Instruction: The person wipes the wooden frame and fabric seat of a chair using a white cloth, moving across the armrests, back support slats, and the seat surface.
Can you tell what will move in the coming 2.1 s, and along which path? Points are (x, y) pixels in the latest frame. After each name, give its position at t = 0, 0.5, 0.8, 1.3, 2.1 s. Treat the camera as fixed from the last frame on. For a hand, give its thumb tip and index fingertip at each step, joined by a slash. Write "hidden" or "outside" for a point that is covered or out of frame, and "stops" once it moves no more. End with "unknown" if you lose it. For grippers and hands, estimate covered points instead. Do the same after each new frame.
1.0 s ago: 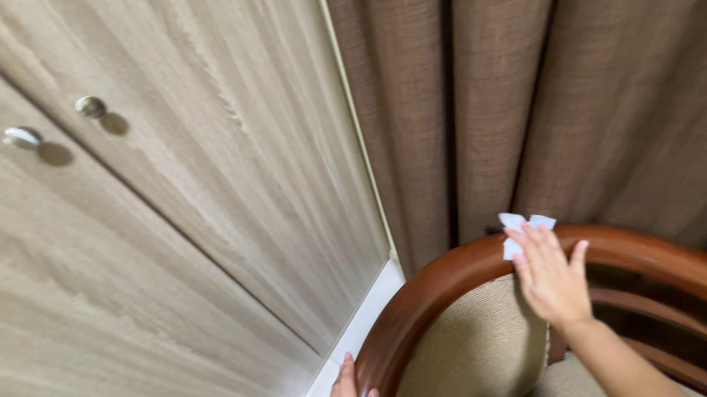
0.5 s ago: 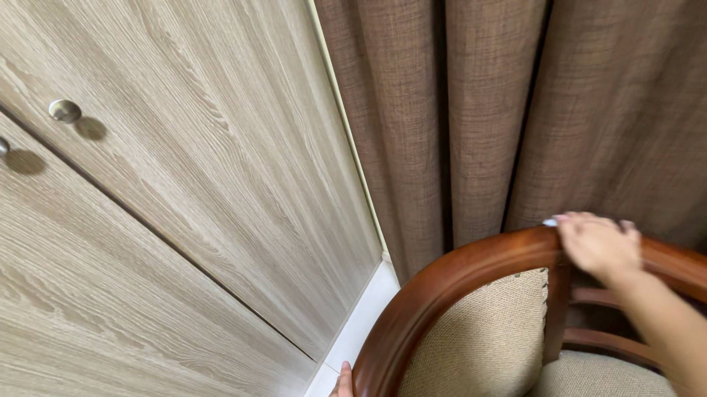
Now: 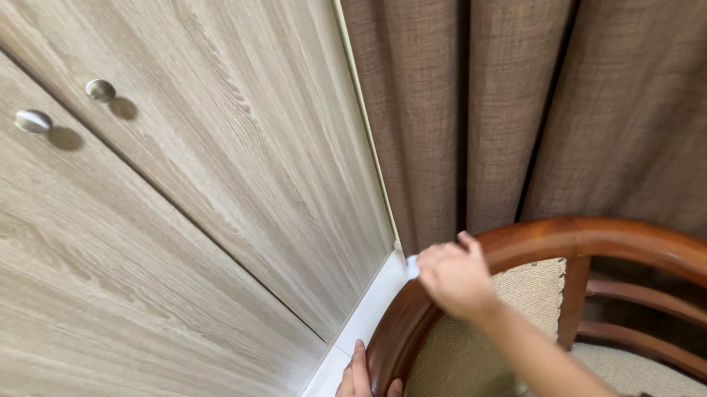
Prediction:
white cloth: (414, 267) (417, 278) (519, 243) (515, 279) (471, 316)
left hand: (389, 379)/(355, 344) (386, 396)/(354, 341) outside/(349, 343) outside/(351, 341) outside/(357, 356)
right hand: (424, 264)/(420, 266) (419, 301)/(408, 292) (508, 263)/(508, 235) (504, 308)/(503, 281) (467, 342)/(461, 320)

